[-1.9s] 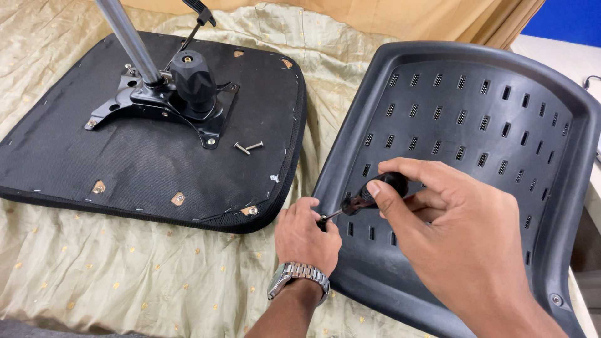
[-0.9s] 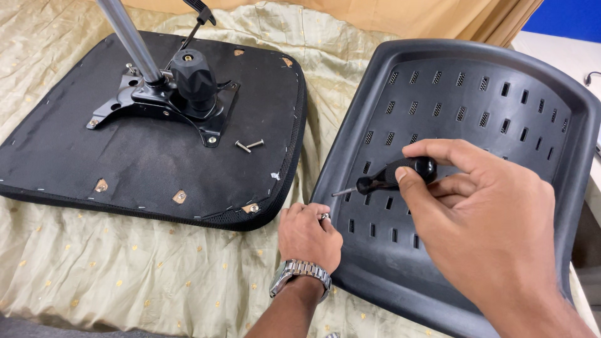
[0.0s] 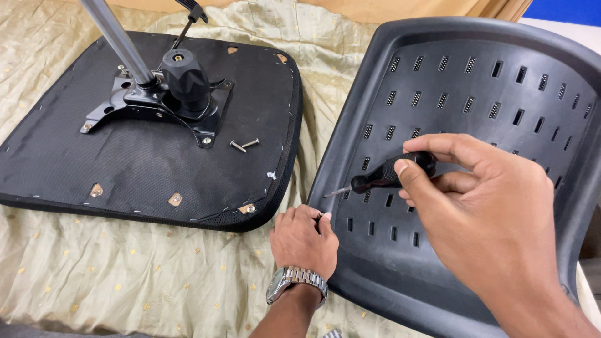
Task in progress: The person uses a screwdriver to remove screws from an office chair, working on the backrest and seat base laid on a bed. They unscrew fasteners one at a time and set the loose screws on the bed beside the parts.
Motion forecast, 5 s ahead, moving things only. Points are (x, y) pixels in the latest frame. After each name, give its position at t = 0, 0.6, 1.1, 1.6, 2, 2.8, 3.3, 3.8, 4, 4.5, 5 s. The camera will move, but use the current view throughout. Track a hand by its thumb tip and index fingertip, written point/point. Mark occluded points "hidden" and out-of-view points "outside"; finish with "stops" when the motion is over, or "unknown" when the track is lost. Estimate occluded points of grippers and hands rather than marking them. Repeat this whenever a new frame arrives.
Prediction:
black-handled screwdriver: (381, 177) (393, 175) (396, 176) (393, 193) (383, 226) (393, 220) (399, 221) (392, 222) stops
black slotted chair backrest: (460, 161) (469, 157) (468, 156) (479, 164) (480, 166) (476, 165) (481, 163) stops
short silver screw: hidden hidden hidden (319, 213) (325, 214) (329, 215) (336, 216) stops
left hand: (327, 217)/(318, 221) (330, 214)/(320, 219) (332, 205)/(323, 220) (322, 216)/(318, 208) (326, 215)/(324, 205) (330, 218)/(328, 210) (344, 220)/(332, 211) (340, 217)/(331, 216) (339, 219)/(334, 216) (342, 216)/(331, 222) (343, 221)/(329, 207)
right hand: (406, 168)/(412, 154) (418, 164)/(423, 152) (422, 168)/(425, 153) (436, 210)/(426, 199) (425, 233)/(419, 229) (435, 229)/(428, 230) (439, 225)/(433, 228) (434, 229)/(428, 231) (438, 227)/(431, 230) stops

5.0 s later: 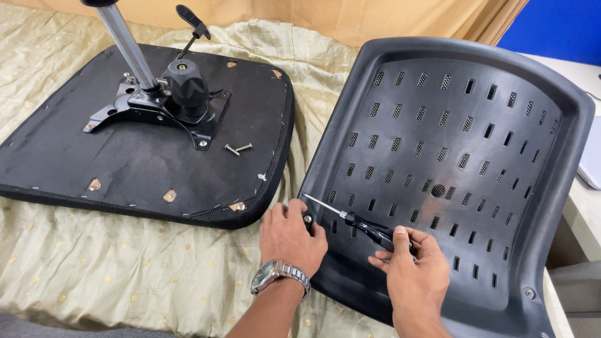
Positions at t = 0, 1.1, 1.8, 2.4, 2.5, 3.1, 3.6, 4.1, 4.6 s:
left hand: (314, 224)/(302, 210) (316, 213)/(300, 217) (312, 222)/(305, 217) (313, 220)/(308, 215) (313, 218)/(306, 219) (312, 225)/(306, 209) (316, 217)/(302, 219) (312, 220)/(308, 216) (310, 218)/(302, 222)

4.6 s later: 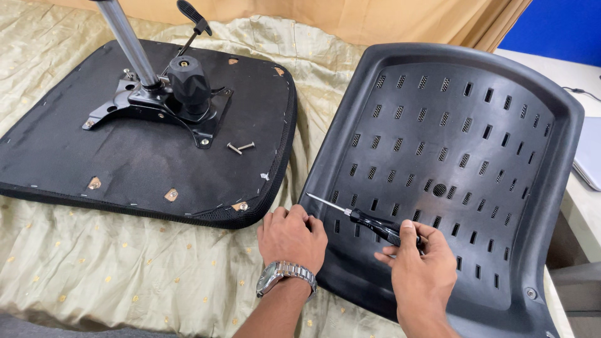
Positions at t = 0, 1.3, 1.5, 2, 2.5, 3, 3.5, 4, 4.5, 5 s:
short silver screw: hidden hidden hidden hidden hidden hidden (301, 211) (275, 189) (249, 166) (249, 166)
left hand: (312, 218)/(304, 222) (309, 217)/(304, 212) (318, 224)/(310, 215) (307, 217)/(301, 206) (312, 220)/(309, 212) (306, 218)/(295, 210) (301, 215)/(297, 208) (282, 189)/(278, 184) (235, 159)/(229, 152) (236, 153)/(229, 153)

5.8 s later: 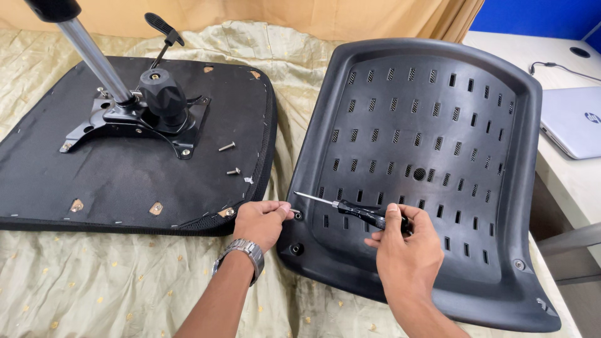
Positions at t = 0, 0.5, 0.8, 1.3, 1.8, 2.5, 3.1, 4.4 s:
black-handled screwdriver: (354, 210) (355, 207) (355, 208) (355, 208) (356, 208) (350, 182) (337, 186) (328, 181)
left hand: (286, 209)/(288, 208) (285, 210)/(286, 210) (288, 212)/(289, 209) (298, 217)/(292, 209) (302, 215)/(297, 212) (301, 214)/(300, 211) (300, 216)/(298, 210) (305, 216)/(300, 208)
right hand: (392, 206)/(391, 213) (393, 203)/(392, 208) (391, 205)/(391, 210) (390, 204)/(389, 210) (392, 203)/(389, 207) (367, 178)/(386, 160) (344, 175)/(360, 154) (328, 177)/(336, 149)

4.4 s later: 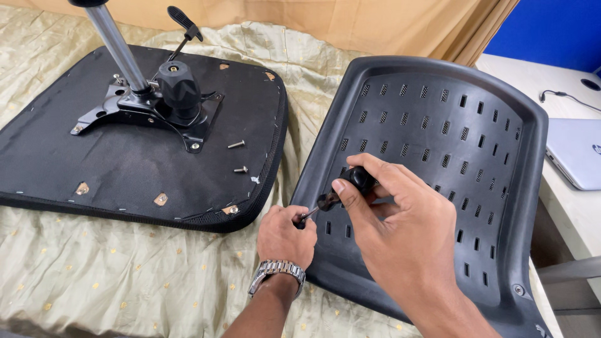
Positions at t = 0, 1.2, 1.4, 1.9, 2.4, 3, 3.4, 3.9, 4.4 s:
black-handled screwdriver: (340, 191) (337, 193) (340, 191) (332, 189) (320, 190) (319, 193) (317, 185) (329, 196) (326, 186)
right hand: (341, 186)/(350, 159) (337, 193)/(348, 164) (339, 192)/(350, 160) (333, 190)/(337, 160) (322, 190)/(318, 160) (326, 194)/(322, 166) (325, 184)/(322, 152) (318, 190)/(350, 178) (331, 179)/(330, 160)

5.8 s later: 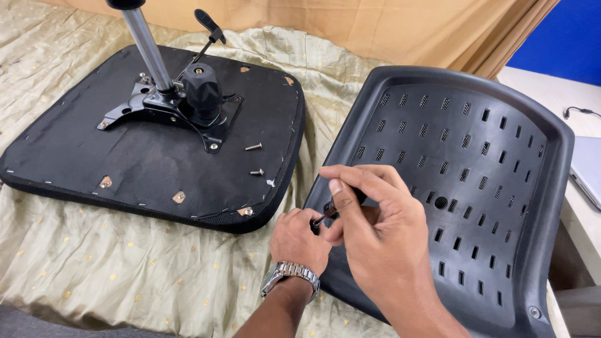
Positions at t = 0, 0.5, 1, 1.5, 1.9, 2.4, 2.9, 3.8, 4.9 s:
left hand: (321, 228)/(318, 221) (328, 226)/(320, 220) (321, 222)/(318, 217) (322, 222)/(317, 217) (322, 223)/(314, 218) (320, 223)/(313, 220) (317, 226)/(310, 211) (318, 222)/(314, 219) (320, 224)/(318, 220)
right hand: (338, 189)/(325, 176) (338, 191)/(331, 174) (343, 190)/(332, 175) (345, 189)/(332, 174) (356, 188)/(338, 172) (359, 187)/(339, 173) (343, 190)/(339, 186) (359, 182)/(338, 170) (351, 183)/(338, 176)

